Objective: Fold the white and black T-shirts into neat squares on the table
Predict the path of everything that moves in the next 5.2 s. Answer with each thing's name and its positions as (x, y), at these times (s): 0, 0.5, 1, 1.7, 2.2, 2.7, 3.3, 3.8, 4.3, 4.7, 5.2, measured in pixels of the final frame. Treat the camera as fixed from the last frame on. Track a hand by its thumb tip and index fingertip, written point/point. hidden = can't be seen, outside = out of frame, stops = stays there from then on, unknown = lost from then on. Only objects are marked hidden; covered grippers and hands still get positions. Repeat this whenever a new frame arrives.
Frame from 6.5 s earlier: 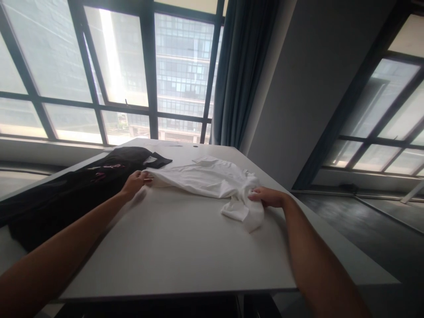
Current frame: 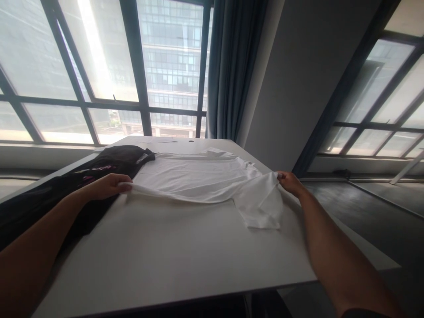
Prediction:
white T-shirt: (200, 178) (200, 181) (200, 182) (199, 182) (197, 183) (198, 182) (198, 179) (198, 182) (196, 186) stops
left hand: (134, 190)/(131, 192) (129, 201)/(128, 199) (137, 195)/(137, 197) (127, 213)/(132, 207) (121, 208)/(129, 206) (131, 197)/(133, 195) (129, 187)/(123, 191) (135, 196)/(133, 194) (123, 205)/(126, 203) (123, 180)/(122, 180) (127, 178)/(125, 177)
right hand: (270, 181)/(266, 182) (276, 185)/(274, 184) (262, 179)/(262, 178) (264, 182)/(263, 179) (280, 197)/(269, 184) (260, 191)/(264, 190) unknown

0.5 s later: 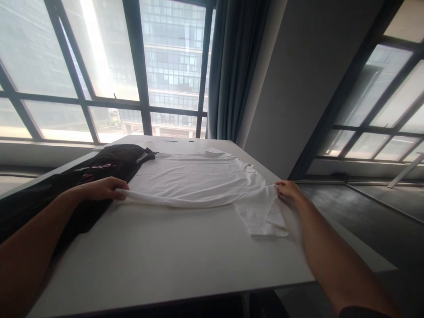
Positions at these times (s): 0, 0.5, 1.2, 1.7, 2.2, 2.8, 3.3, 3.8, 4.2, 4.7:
left hand: (127, 200)/(126, 198) (135, 194)/(135, 196) (125, 212)/(130, 206) (120, 207)/(127, 205) (129, 196)/(132, 194) (128, 186)/(122, 190) (134, 195)/(131, 193) (122, 204)/(124, 202) (121, 178)/(121, 179) (126, 177)/(123, 175)
right hand: (275, 186)/(272, 185) (261, 180)/(261, 179) (263, 183)/(262, 179) (279, 198)/(268, 185) (258, 191)/(262, 190) unknown

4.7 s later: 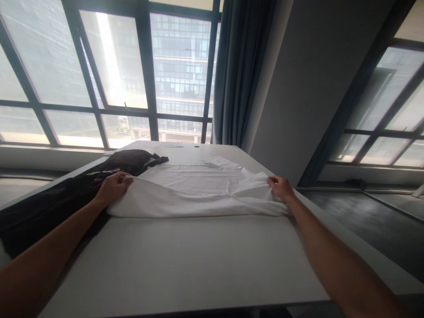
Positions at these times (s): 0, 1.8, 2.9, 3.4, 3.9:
left hand: (135, 181)/(132, 179) (134, 203)/(137, 197) (138, 191)/(138, 190) (140, 187)/(139, 185) (160, 209)/(164, 196)
right hand: (267, 180)/(266, 180) (280, 199)/(288, 201) (253, 178)/(254, 172) (256, 192)/(262, 182) (275, 197)/(278, 193)

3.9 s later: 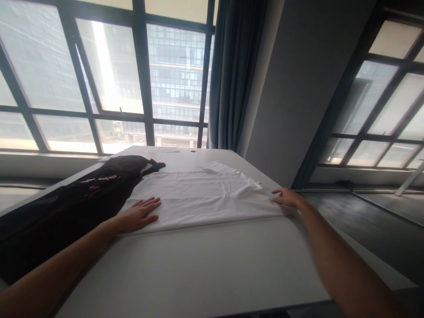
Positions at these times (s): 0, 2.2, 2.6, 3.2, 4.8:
white T-shirt: (201, 199) (203, 202) (203, 204) (204, 214) (205, 218)
left hand: (158, 217)/(162, 203) (153, 210)/(153, 199) (154, 218)/(152, 202) (147, 187)/(141, 191) (135, 187)/(137, 189)
right hand: (271, 201)/(274, 197) (251, 197)/(252, 190) (255, 199)/(257, 192) (251, 189)/(261, 190) (266, 187)/(267, 187)

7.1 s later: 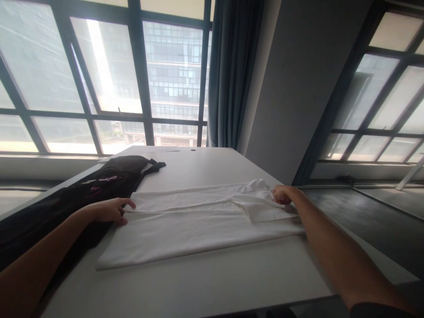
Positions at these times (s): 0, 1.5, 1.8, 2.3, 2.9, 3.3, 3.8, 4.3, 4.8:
white T-shirt: (204, 216) (189, 210) (202, 214) (200, 205) (198, 202) stops
left hand: (125, 221)/(135, 210) (158, 224)/(161, 221) (181, 243)/(184, 241) (187, 174)/(184, 171) (185, 166)/(184, 164) (177, 163)/(175, 163) (177, 164)/(174, 162) (190, 171)/(185, 168) (187, 167)/(183, 164)
right hand: (268, 202)/(271, 200) (211, 190)/(213, 184) (219, 191)/(218, 183) (209, 172)/(211, 170) (208, 169)/(207, 168) (211, 169)/(208, 163) (210, 169)/(209, 162) (205, 171)/(208, 168) (202, 167)/(206, 163)

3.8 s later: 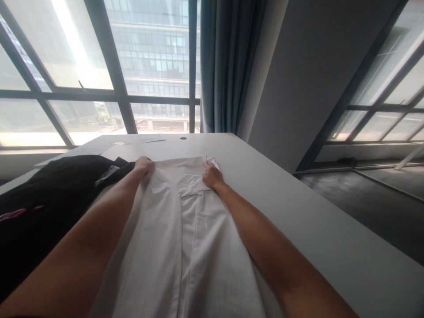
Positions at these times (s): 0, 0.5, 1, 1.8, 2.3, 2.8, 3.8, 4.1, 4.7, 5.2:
white T-shirt: (184, 223) (187, 225) (185, 220) (183, 222) (182, 215) (180, 227) (173, 273) (168, 289) outside (173, 295)
left hand: (154, 165)/(151, 162) (174, 178)/(167, 171) (170, 170)/(164, 164) (174, 181)/(166, 174) (163, 182)/(161, 174) (150, 236)/(147, 212) outside outside outside outside
right hand: (205, 174)/(202, 160) (197, 177)/(202, 170) (192, 170)/(198, 162) (197, 185)/(201, 175) (200, 184)/(201, 175) (209, 215)/(212, 199) outside/(238, 298) outside outside outside/(240, 308)

